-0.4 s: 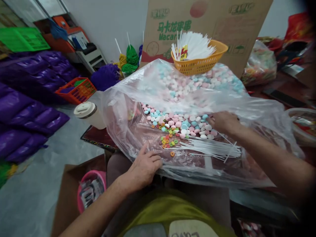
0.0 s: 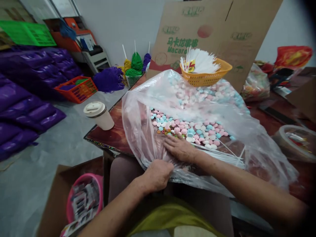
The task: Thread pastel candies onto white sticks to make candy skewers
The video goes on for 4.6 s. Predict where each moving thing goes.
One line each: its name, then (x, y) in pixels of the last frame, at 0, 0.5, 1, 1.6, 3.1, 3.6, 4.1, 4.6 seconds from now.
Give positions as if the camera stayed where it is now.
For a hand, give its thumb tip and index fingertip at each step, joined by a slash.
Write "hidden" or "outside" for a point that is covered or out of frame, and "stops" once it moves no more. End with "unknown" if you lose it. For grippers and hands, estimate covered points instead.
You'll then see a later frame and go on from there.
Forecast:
large clear plastic bag: (193, 128) (190, 127) (206, 127) (188, 125) stops
white skewer stick: hidden hidden hidden hidden (181, 156) (181, 157) (180, 156) (176, 161)
white round candy: hidden hidden hidden hidden (172, 145) (174, 147) (171, 148) (173, 156)
left hand: (167, 174)/(169, 174) (171, 174)/(169, 177) (161, 158)/(161, 155) (175, 144)/(175, 144) (176, 150)/(171, 143) (176, 152)/(173, 146) (173, 152)/(171, 145) (170, 158)/(173, 152)
right hand: (170, 153)/(163, 150) (167, 131)/(167, 128) (246, 120)/(246, 127) (211, 149)/(209, 152) (192, 165)/(182, 150) (190, 168)/(179, 152) (189, 169)/(181, 154) (185, 171)/(175, 160)

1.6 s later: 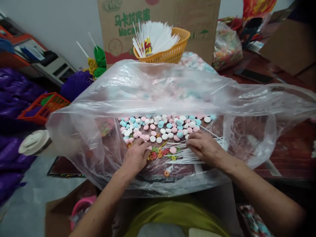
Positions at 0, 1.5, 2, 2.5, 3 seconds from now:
white round candy: hidden (138, 159) (139, 162) (139, 162) (147, 168)
left hand: (150, 149)/(152, 148) (142, 165)/(138, 155) (141, 169)/(140, 159) (141, 166)/(140, 158) (141, 174)/(144, 165)
right hand: (188, 143)/(188, 147) (165, 176)/(152, 160) (164, 179)/(150, 163) (166, 179)/(155, 162) (163, 180)/(152, 169)

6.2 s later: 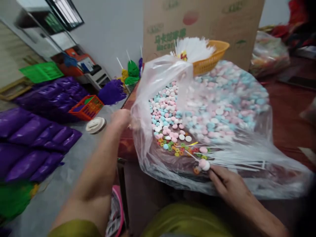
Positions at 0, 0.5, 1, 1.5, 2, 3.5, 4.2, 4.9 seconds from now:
large clear plastic bag: (200, 128) (192, 124) stops
white skewer stick: (199, 163) (209, 162) (199, 163) (212, 162) (200, 166) (198, 166) (198, 160) (195, 130)
white round candy: (206, 167) (217, 166) (207, 168) (220, 166) (208, 170) (205, 172) (204, 165) (200, 132)
pink round candy: (202, 163) (212, 164) (203, 165) (215, 164) (204, 168) (201, 169) (200, 163) (196, 130)
orange candy ring: hidden hidden hidden hidden (197, 163) (194, 163) (191, 155) (193, 127)
left hand: (132, 108)/(128, 113) (184, 154)/(183, 155) (185, 150)/(182, 151) (194, 155)/(192, 148) (190, 153)/(186, 154) (191, 154)/(186, 154) (186, 151)/(186, 151) (182, 140)/(182, 137)
right hand: (213, 171)/(206, 171) (220, 172)/(215, 175) (213, 174)/(208, 178) (221, 175)/(215, 178) (215, 176)/(211, 181) (215, 180)/(209, 183) (211, 173)/(205, 176) (193, 136)/(190, 139)

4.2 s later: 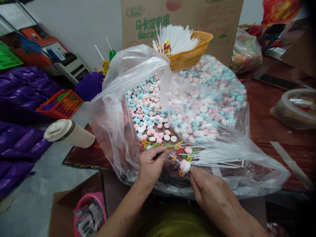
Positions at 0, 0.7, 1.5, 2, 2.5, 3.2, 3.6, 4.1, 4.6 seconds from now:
white skewer stick: (181, 163) (179, 130) (170, 140) (171, 137) (179, 146) (176, 151) (181, 172) (182, 175) (178, 170)
white round candy: (187, 168) (183, 132) (178, 136) (173, 140) (185, 152) (181, 156) (190, 178) (188, 179) (183, 173)
pink round candy: (184, 165) (180, 130) (174, 133) (170, 136) (181, 149) (178, 153) (185, 174) (184, 176) (179, 170)
orange candy ring: (174, 158) (176, 126) (172, 129) (168, 131) (176, 143) (172, 148) (180, 169) (179, 172) (175, 168)
white round candy: (167, 138) (165, 141) (156, 149) (163, 150) (161, 153) (166, 160) (163, 158) (168, 162) (170, 165)
left hand: (169, 155)/(169, 154) (165, 142)/(165, 138) (159, 148)/(158, 146) (163, 149)/(163, 143) (165, 157)/(161, 148) (170, 163)/(167, 153) (165, 160)/(163, 151) (165, 166)/(167, 157) (170, 171)/(174, 163)
right hand: (194, 177)/(188, 179) (176, 137)/(174, 139) (172, 144)/(171, 144) (166, 152)/(166, 149) (182, 160)/(182, 165) (184, 171)/(180, 171) (195, 190)/(190, 191) (198, 192)/(192, 191) (191, 183)/(186, 187)

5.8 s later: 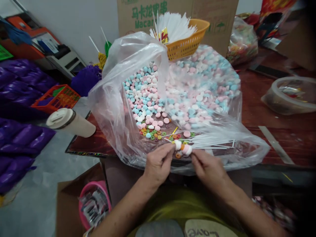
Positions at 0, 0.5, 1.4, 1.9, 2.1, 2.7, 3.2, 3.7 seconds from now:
white skewer stick: (184, 148) (185, 156) (153, 119) (162, 119) (164, 119) (172, 148) (174, 149) (165, 144)
white round candy: (189, 151) (194, 160) (157, 120) (167, 124) (169, 125) (181, 152) (182, 153) (172, 147)
pink round candy: (186, 149) (190, 158) (155, 120) (165, 122) (166, 123) (177, 150) (178, 151) (168, 145)
orange candy ring: (182, 147) (185, 156) (153, 119) (162, 119) (164, 119) (172, 148) (174, 149) (165, 144)
white round candy: (178, 145) (180, 154) (150, 118) (161, 115) (162, 114) (167, 144) (168, 146) (161, 141)
yellow candy ring: hidden (175, 151) (146, 117) (158, 109) (159, 108) (162, 141) (163, 142) (158, 139)
pink round candy: hidden hidden hidden (163, 131) (163, 132) (152, 132) (157, 137) (155, 136)
left hand: (168, 150)/(172, 143) (168, 146)/(165, 147) (157, 130)/(160, 129) (163, 129)/(161, 128) (162, 134)/(162, 128) (153, 133)/(152, 128) (155, 144)/(156, 134) (151, 139)/(154, 136)
right hand: (195, 157)/(190, 160) (198, 166)/(194, 170) (161, 123)/(160, 125) (163, 132)/(170, 132) (164, 134)/(171, 135) (184, 160)/(180, 164) (188, 160)/(183, 162) (177, 154)/(173, 160)

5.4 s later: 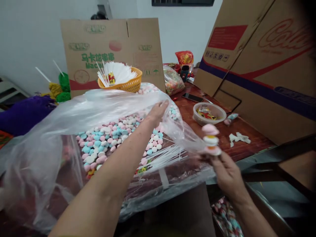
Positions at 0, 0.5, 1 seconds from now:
large clear plastic bag: (114, 148) (114, 149) (112, 154)
left hand: (170, 98)/(168, 103) (165, 116)/(161, 116) (163, 189)/(159, 185)

